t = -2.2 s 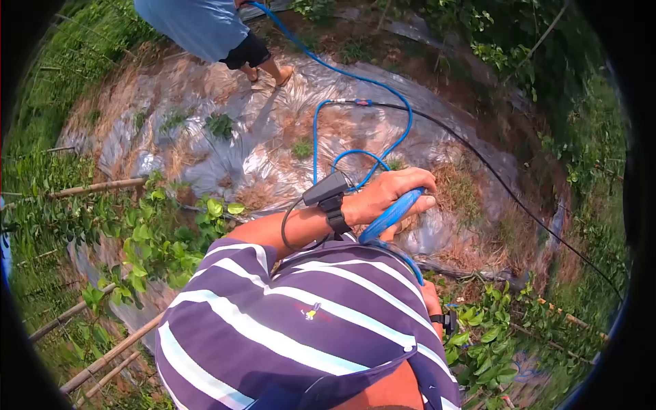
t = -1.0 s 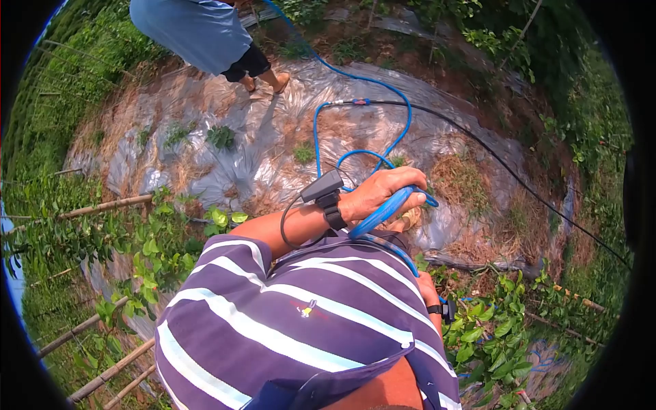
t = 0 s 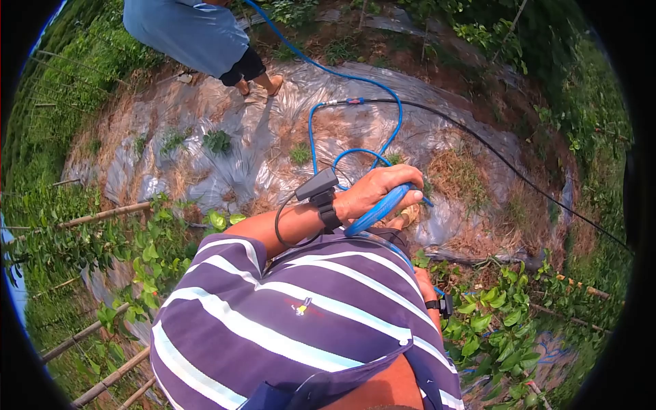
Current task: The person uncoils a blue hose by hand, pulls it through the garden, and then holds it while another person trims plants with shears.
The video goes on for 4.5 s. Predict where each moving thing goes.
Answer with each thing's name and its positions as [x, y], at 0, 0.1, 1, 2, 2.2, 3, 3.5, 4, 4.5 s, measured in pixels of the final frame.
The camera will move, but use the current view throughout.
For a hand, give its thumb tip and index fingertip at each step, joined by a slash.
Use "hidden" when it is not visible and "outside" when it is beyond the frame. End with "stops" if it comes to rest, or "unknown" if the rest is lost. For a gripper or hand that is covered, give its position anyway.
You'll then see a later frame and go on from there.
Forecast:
blue hose: [377, 210] [377, 209] [374, 208] [373, 208] [373, 207] [376, 207] [372, 207] [357, 199] [355, 197]

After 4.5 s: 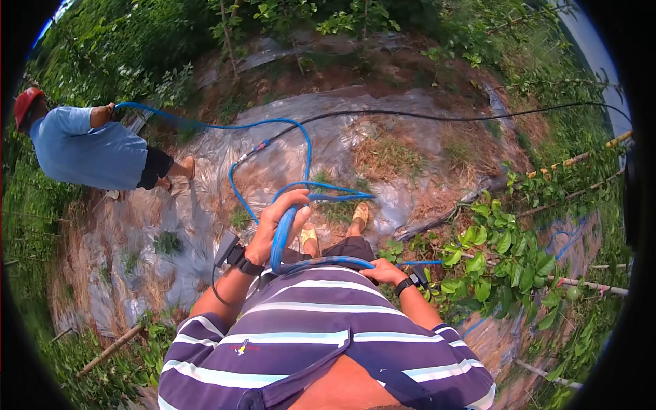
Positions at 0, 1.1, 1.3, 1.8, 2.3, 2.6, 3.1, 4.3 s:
blue hose: [280, 240] [198, 270] [206, 348] [262, 258] [296, 241] [333, 229] [382, 177] [167, 269]
left hand: [307, 211]/[307, 201] [92, 242]/[87, 233] [100, 392]/[90, 399] [184, 251]/[182, 260] [283, 219]/[273, 209] [322, 230]/[319, 219] [250, 159]/[248, 168] [82, 347]/[84, 349]
right hand: [361, 273]/[367, 277] [331, 262]/[339, 260] [322, 270]/[327, 268] [346, 259]/[354, 259] [312, 246]/[308, 245] [339, 237]/[340, 229] [519, 232]/[514, 219] [293, 230]/[298, 228]

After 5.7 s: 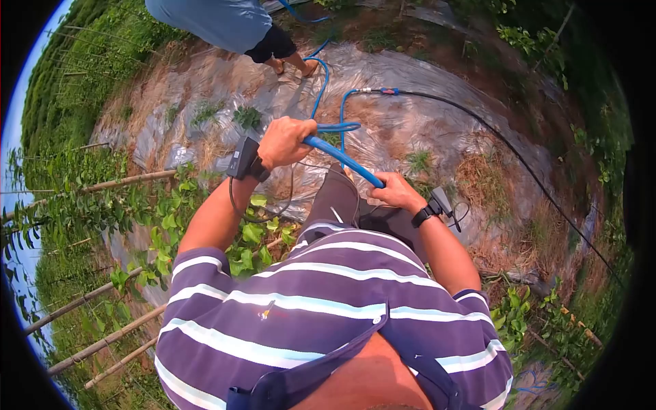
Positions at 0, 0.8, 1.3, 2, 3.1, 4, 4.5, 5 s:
blue hose: [343, 159] [335, 186] [290, 181] [249, 132] [289, 149] [251, 133] [315, 142] [274, 132]
left hand: [310, 142]/[308, 136] [257, 103]/[259, 98] [282, 185]/[298, 181] [163, 104]/[162, 103] [249, 102]/[246, 100] [249, 113]/[249, 110] [249, 94]/[256, 76] [247, 89]/[245, 86]
right hand: [372, 194]/[374, 191] [345, 280]/[349, 287] [279, 183]/[289, 190] [341, 226]/[347, 231] [329, 209]/[336, 208] [254, 161]/[264, 154] [328, 233]/[333, 236] [309, 185]/[317, 180]

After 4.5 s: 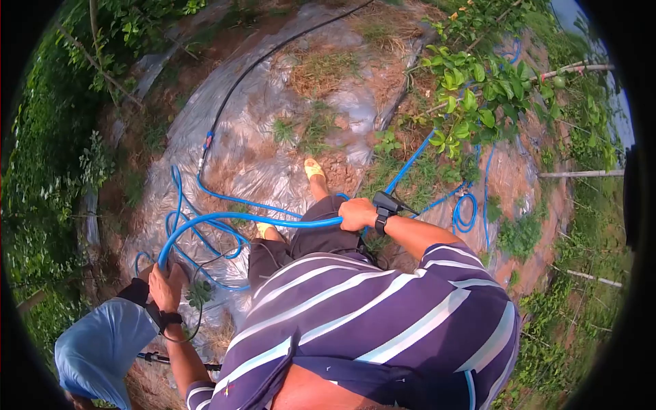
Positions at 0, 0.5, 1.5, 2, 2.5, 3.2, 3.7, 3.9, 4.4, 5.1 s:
blue hose: [246, 217] [227, 254] [199, 291] [239, 251] [196, 261] [231, 246] [216, 216] [243, 226] [229, 230] [232, 209]
left hand: [176, 277]/[158, 263] [171, 269]/[166, 270] [189, 257]/[180, 247] [101, 287]/[93, 286] [163, 262]/[161, 262] [237, 248]/[226, 217] [98, 248]/[78, 227] [224, 248]/[216, 203] [75, 265]/[71, 267] [75, 249]/[76, 254]
right hand: [345, 224]/[348, 221] [293, 231]/[288, 222] [226, 316]/[232, 310] [376, 200]/[380, 196] [238, 262]/[236, 248] [232, 263]/[241, 252] [356, 199]/[360, 198] [274, 241]/[279, 234] [389, 190]/[389, 187] [374, 180]/[371, 176]

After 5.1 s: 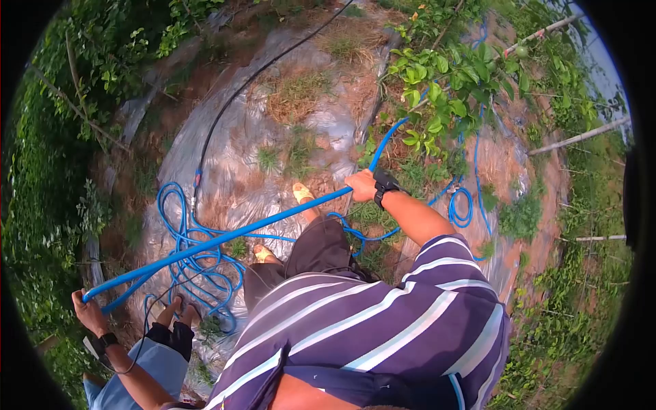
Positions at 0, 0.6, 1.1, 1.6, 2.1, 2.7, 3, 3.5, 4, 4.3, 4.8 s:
blue hose: [220, 239] [214, 247] [229, 233] [217, 252] [208, 256] [235, 254] [198, 243] [233, 265] [216, 245] [213, 262] [225, 258]
left hand: [81, 289]/[83, 294] [166, 262]/[164, 257] [195, 257]/[184, 217] [80, 293]/[78, 296] [173, 255]/[171, 250] [235, 262]/[229, 224] [111, 273]/[108, 268] [233, 268]/[227, 234] [104, 290]/[90, 278] [206, 253]/[204, 241] [138, 282]/[121, 259]
right hand: [354, 192]/[352, 189] [270, 238]/[271, 231] [277, 253]/[286, 245] [368, 200]/[370, 197] [247, 262]/[248, 251] [244, 267]/[246, 256] [315, 215]/[314, 208] [234, 278]/[238, 267] [337, 214]/[342, 214] [222, 277]/[234, 272] [324, 233]/[331, 229]

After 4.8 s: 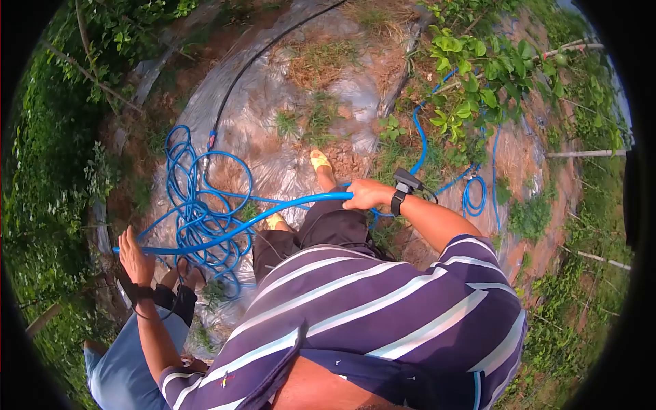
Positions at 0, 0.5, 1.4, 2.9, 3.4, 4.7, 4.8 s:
blue hose: [241, 228] [233, 211] [225, 228] [221, 211] [247, 212] [295, 160] [281, 164]
left hand: [146, 251]/[129, 227] [120, 247]/[119, 245] [106, 287]/[91, 281] [130, 242]/[112, 221] [98, 261]/[98, 260] [238, 209]/[233, 189] [212, 204]/[208, 200]
right hand: [347, 208]/[354, 204] [346, 188]/[343, 184] [343, 189]/[343, 187] [303, 202]/[305, 199] [367, 187]/[368, 185] [245, 211]/[246, 201] [240, 214]/[240, 205]

